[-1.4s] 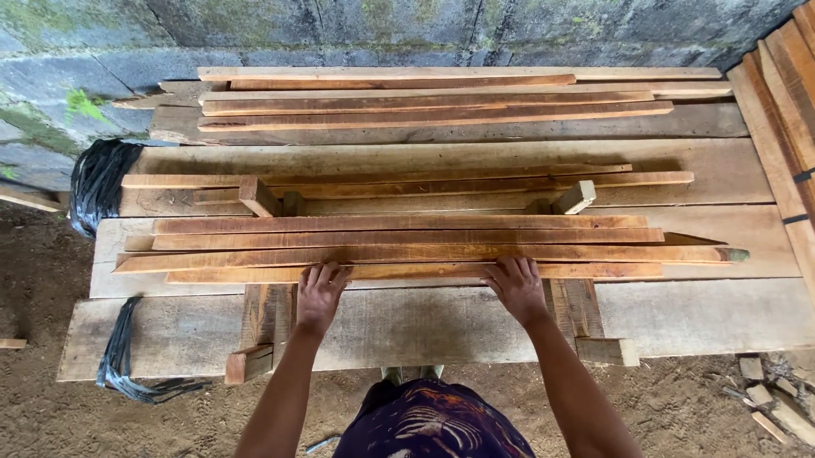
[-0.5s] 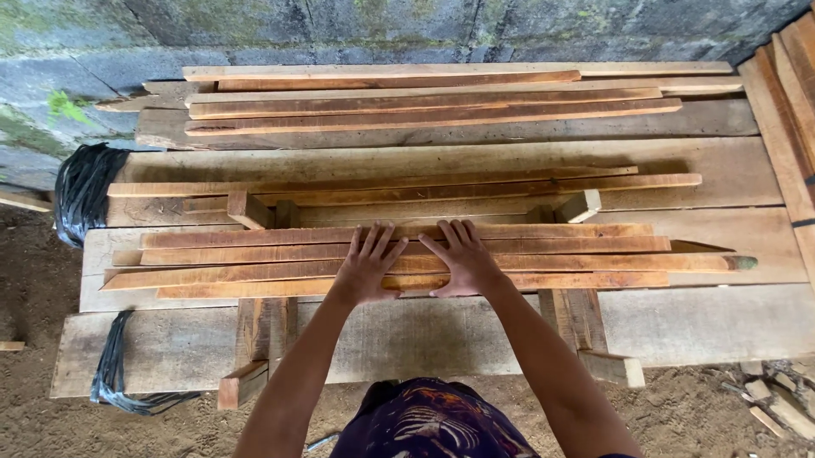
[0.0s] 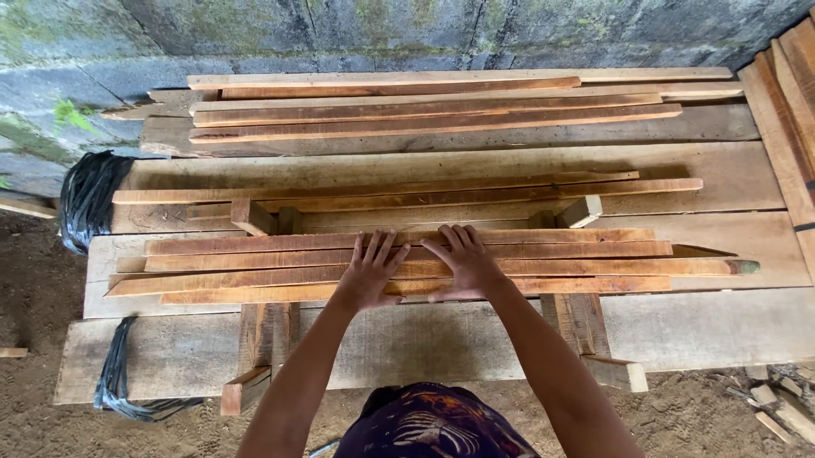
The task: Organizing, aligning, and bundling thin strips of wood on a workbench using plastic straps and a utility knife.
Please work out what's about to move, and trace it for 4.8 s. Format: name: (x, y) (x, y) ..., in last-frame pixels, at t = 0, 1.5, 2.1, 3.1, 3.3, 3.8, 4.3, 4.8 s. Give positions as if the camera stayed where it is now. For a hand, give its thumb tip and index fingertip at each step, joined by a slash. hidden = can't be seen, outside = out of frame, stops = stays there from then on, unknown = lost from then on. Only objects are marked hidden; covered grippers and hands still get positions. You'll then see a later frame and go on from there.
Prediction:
long brown wood strip with square ends: (428, 108) (428, 108) (422, 115) (434, 142) (437, 145) (433, 167) (438, 224) (445, 254)
left hand: (395, 300)/(409, 246) (364, 178)/(356, 188) (355, 129)/(353, 114) (351, 144)/(342, 123) (347, 148)/(340, 127) (360, 179)/(323, 162) (369, 245)/(343, 220) (373, 268)/(352, 247)
right hand: (434, 304)/(420, 241) (446, 173)/(457, 180) (476, 121)/(476, 110) (488, 131)/(496, 124) (493, 140)/(503, 132) (488, 175)/(504, 143) (503, 222)/(516, 209) (487, 264)/(510, 244)

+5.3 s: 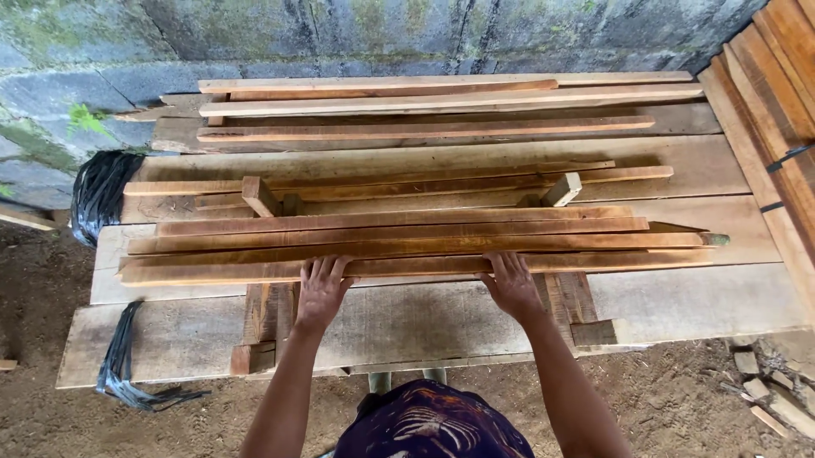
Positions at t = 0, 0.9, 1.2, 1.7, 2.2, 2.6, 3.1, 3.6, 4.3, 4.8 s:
long brown wood strip with square ends: (418, 266) (418, 266) (416, 267) (425, 265) (422, 266) (422, 267) (420, 274) (422, 275) (422, 279) (427, 285)
pointed wood strip with green tip: (427, 249) (427, 249) (427, 249) (427, 249) (427, 249) (427, 249) (424, 247) (424, 248) (424, 253) (429, 266)
left hand: (357, 278)/(350, 256) (356, 283)/(350, 259) (351, 281)/(351, 264) (350, 283)/(347, 264) (352, 280)/(352, 266) (342, 279)/(344, 263) (334, 274)/(342, 252) (331, 280)/(346, 254) (350, 264)/(340, 255) (352, 276)/(346, 263)
right hand: (479, 273)/(485, 254) (476, 276)/(483, 258) (481, 270)/(482, 257) (486, 268)/(489, 253) (482, 272)/(490, 261) (488, 262)/(489, 252) (494, 276)/(491, 239) (493, 278)/(490, 239) (483, 252)/(489, 239) (481, 271)/(490, 256)

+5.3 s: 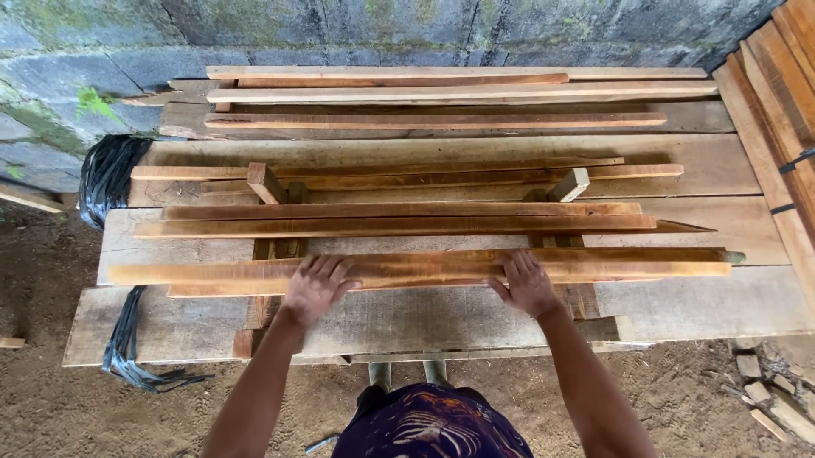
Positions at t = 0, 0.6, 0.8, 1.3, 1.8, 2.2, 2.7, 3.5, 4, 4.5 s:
long brown wood strip with square ends: (420, 270) (435, 243) (434, 241) (427, 250) (427, 244) stops
shorter light orange wood strip: (415, 284) (415, 284) (415, 284) (415, 284) (415, 284) (415, 284) (418, 282) (411, 242) (416, 232) (421, 234)
left hand: (358, 275)/(350, 257) (361, 253)/(352, 237) (360, 254)/(356, 236) (352, 261)/(352, 246) (352, 250)/(348, 243) (352, 246)/(348, 239) (369, 292)/(373, 278) (349, 256)/(334, 235) (343, 244)/(343, 224) (348, 244)/(345, 219)
right hand: (487, 277)/(497, 259) (483, 255)/(490, 239) (482, 256)/(488, 241) (487, 258)/(486, 246) (483, 250)/(491, 243) (482, 246)/(493, 238) (464, 288)/(477, 277) (477, 254)/(483, 232) (479, 242)/(482, 226) (478, 243)/(483, 231)

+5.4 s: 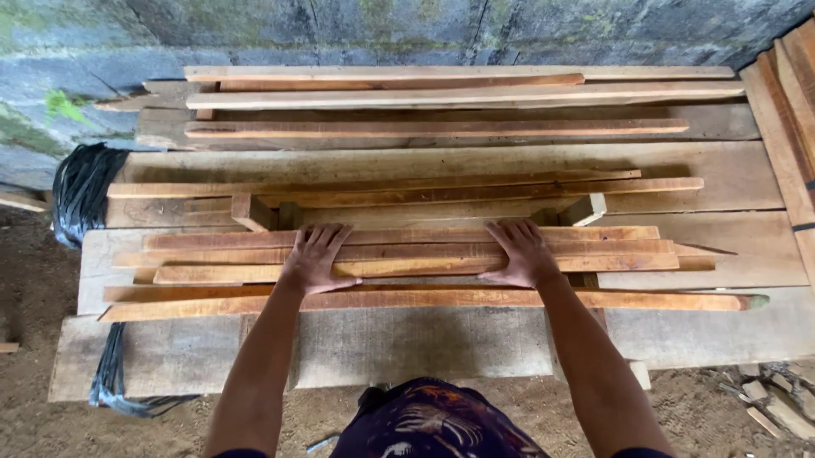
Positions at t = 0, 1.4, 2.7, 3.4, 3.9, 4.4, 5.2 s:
pointed wood strip with green tip: (433, 298) (438, 276) stops
left hand: (353, 282)/(351, 227) (348, 291)/(344, 249) (397, 292)/(396, 232) (450, 287)/(438, 224) (539, 287)/(537, 233) (543, 286)/(540, 234) (458, 286)/(468, 232)
right hand: (481, 273)/(483, 223) (477, 283)/(489, 239) (479, 289)/(489, 227) (597, 290)/(602, 229) (593, 284)/(610, 227) (594, 284)/(608, 225) (571, 284)/(596, 224)

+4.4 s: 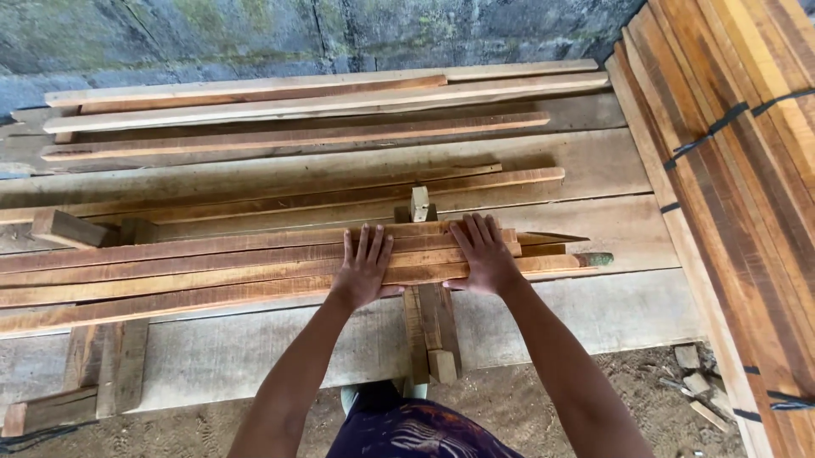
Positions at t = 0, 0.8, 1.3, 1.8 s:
left hand: (402, 286)/(391, 233) (316, 292)/(313, 235) (256, 308)/(237, 251) (267, 296)/(240, 247)
right hand: (448, 280)/(449, 220) (422, 281)/(437, 219) (435, 290)/(439, 222) (311, 308)/(313, 240)

